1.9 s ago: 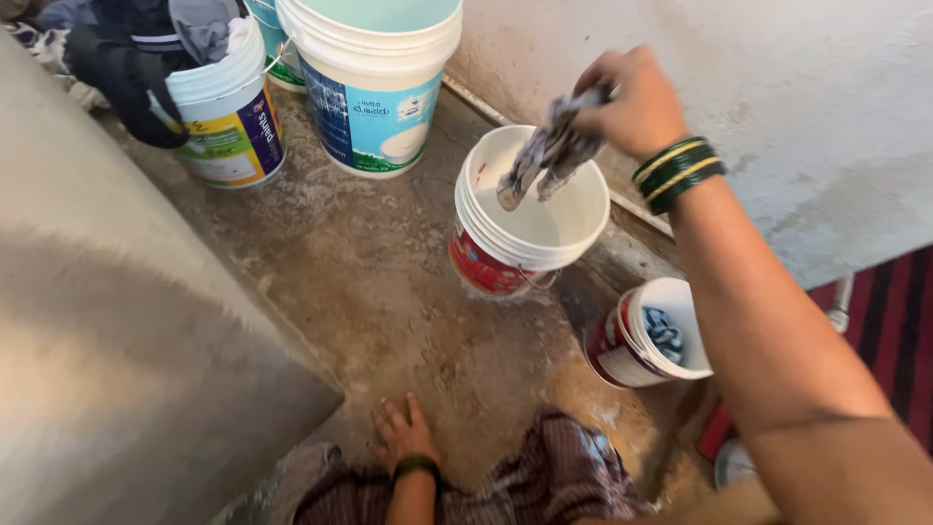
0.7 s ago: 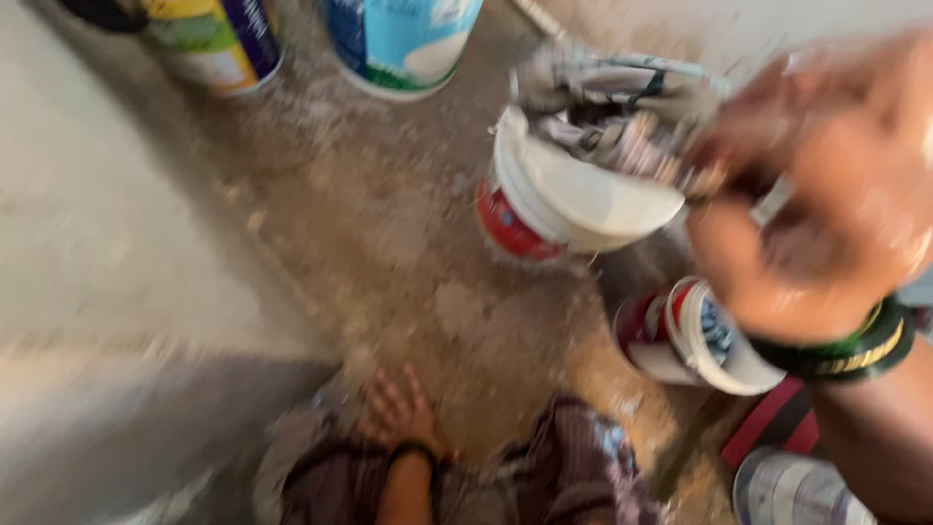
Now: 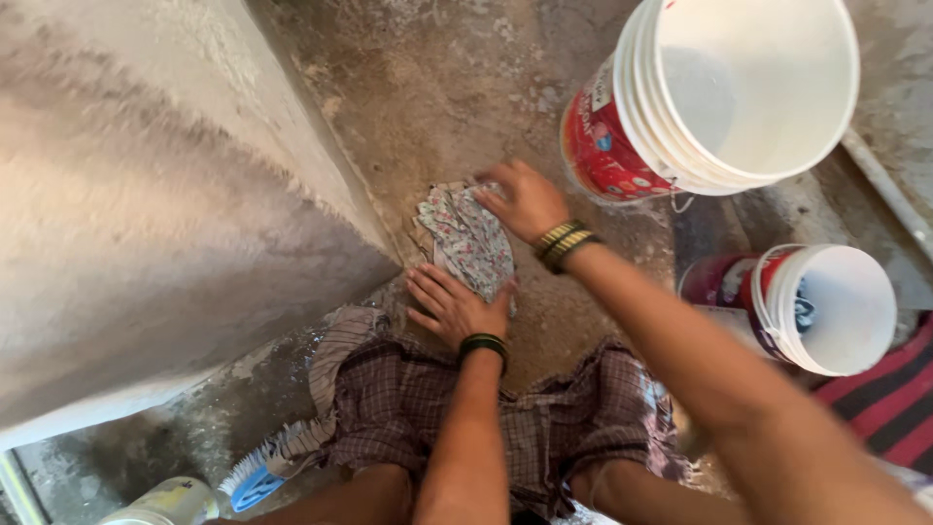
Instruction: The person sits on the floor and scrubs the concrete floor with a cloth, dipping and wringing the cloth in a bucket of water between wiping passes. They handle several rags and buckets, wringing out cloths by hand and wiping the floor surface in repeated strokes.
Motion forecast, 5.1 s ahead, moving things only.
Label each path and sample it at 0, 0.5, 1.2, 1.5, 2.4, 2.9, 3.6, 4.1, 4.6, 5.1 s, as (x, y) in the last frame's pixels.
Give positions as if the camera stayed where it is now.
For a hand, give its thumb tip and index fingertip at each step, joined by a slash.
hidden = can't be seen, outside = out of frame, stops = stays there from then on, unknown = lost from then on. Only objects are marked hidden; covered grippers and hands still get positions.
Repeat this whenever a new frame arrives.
small floral cloth: (466, 238) (512, 270) (492, 312) (501, 281) (487, 286) (490, 299) (476, 296) (473, 295) (478, 290) (480, 303)
left hand: (508, 282)/(420, 267) (505, 312)/(455, 268) (490, 330)/(461, 276) (507, 337)/(462, 283) (505, 339)/(464, 297) (499, 342)/(463, 295) (500, 337)/(465, 286) stops
right hand: (478, 197)/(482, 175) (525, 221)/(536, 208) (482, 323)/(496, 306) (494, 252)/(507, 222) (478, 210)/(495, 187) (465, 229)/(479, 188) (473, 259)/(479, 223) (450, 227)/(462, 186) (459, 209)/(476, 167) (462, 237)/(477, 195)

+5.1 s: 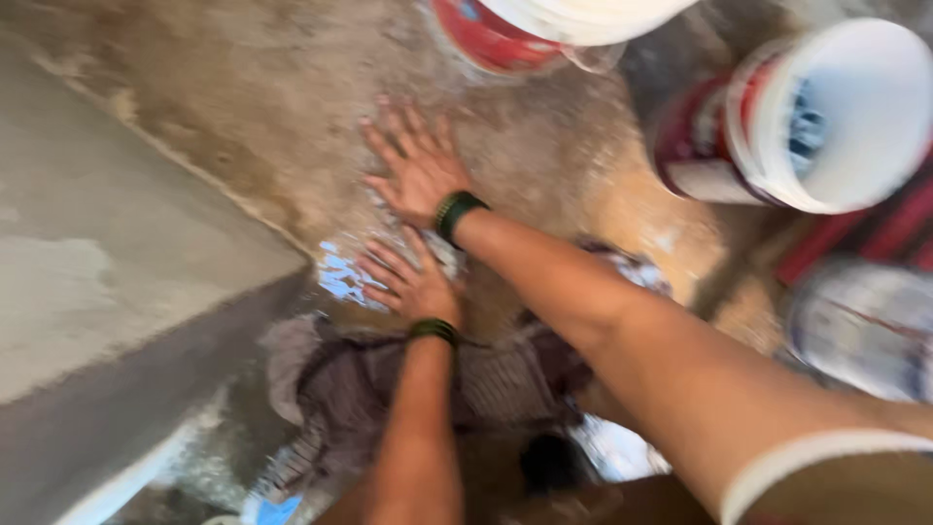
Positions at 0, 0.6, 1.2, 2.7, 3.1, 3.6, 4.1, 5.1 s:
small floral cloth: (423, 241) (414, 249) (416, 254) (418, 245) (419, 262) (450, 260) (428, 253) (452, 236)
left hand: (465, 267)/(401, 227) (466, 271)/(401, 233) (455, 262)/(398, 231) (458, 271)/(397, 236) (448, 268)/(395, 236) (443, 260)/(396, 236) (452, 257)/(389, 219) (373, 128)/(463, 96)
right hand: (370, 177)/(365, 119) (375, 205)/(362, 154) (398, 232)/(375, 186) (354, 171)/(352, 112) (404, 247)/(375, 210) (421, 294)/(404, 247) (395, 229)/(385, 200) (486, 322)/(403, 378)

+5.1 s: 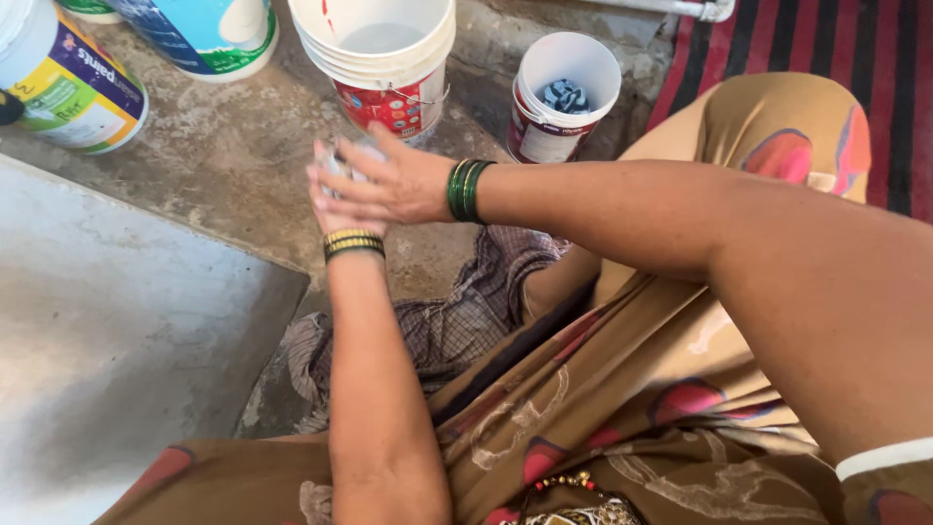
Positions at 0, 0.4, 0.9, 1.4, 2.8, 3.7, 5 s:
small floral cloth: (341, 169) (347, 137) (380, 142) (388, 150) (405, 132) (385, 128) (423, 151)
left hand: (297, 139)/(338, 120) (336, 119)/(332, 97) (359, 123)/(359, 74) (358, 116)/(361, 78) (403, 127)/(374, 74) (326, 98)/(332, 87) (405, 156)/(387, 132)
right hand: (370, 205)/(310, 201) (360, 151)/(357, 119) (403, 185)/(388, 162) (398, 190)/(382, 171) (420, 91)/(392, 50) (423, 1)/(420, 11) (445, 90)/(420, 72)

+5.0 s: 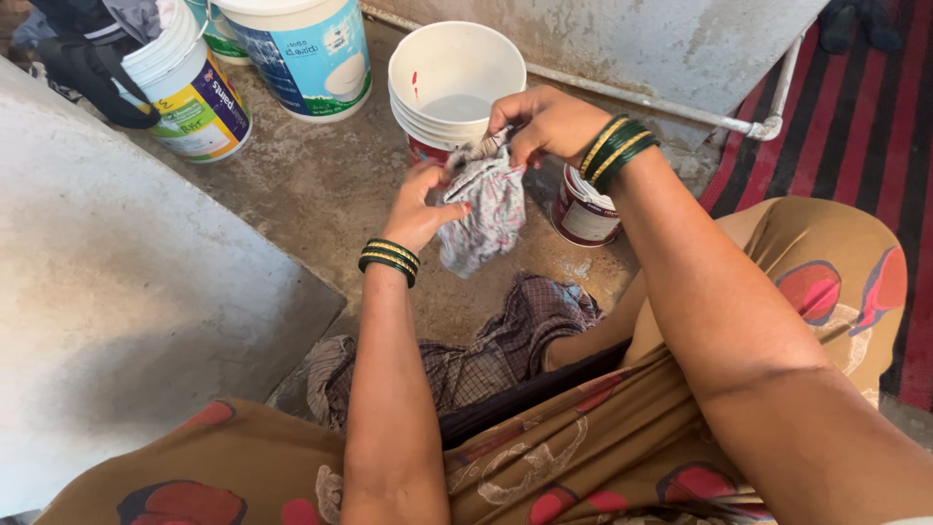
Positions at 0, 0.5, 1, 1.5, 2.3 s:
small floral cloth: (483, 207) (479, 202) (469, 196) (459, 210) (458, 179)
left hand: (465, 209)/(454, 186) (468, 204)/(461, 173) (447, 185)/(445, 186) (436, 190)/(420, 203) (450, 195)/(436, 174)
right hand: (513, 158)/(494, 140) (532, 152)/(510, 138) (533, 146)/(509, 131) (529, 163)/(506, 157) (450, 192)/(452, 180)

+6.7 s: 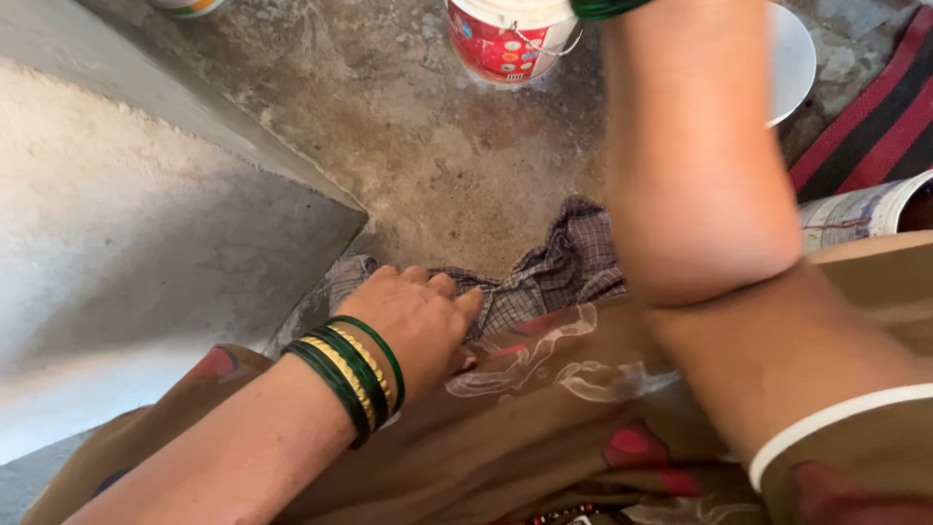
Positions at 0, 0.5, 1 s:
left hand: (460, 360)/(458, 310) (465, 338)/(451, 292) (464, 342)/(458, 291)

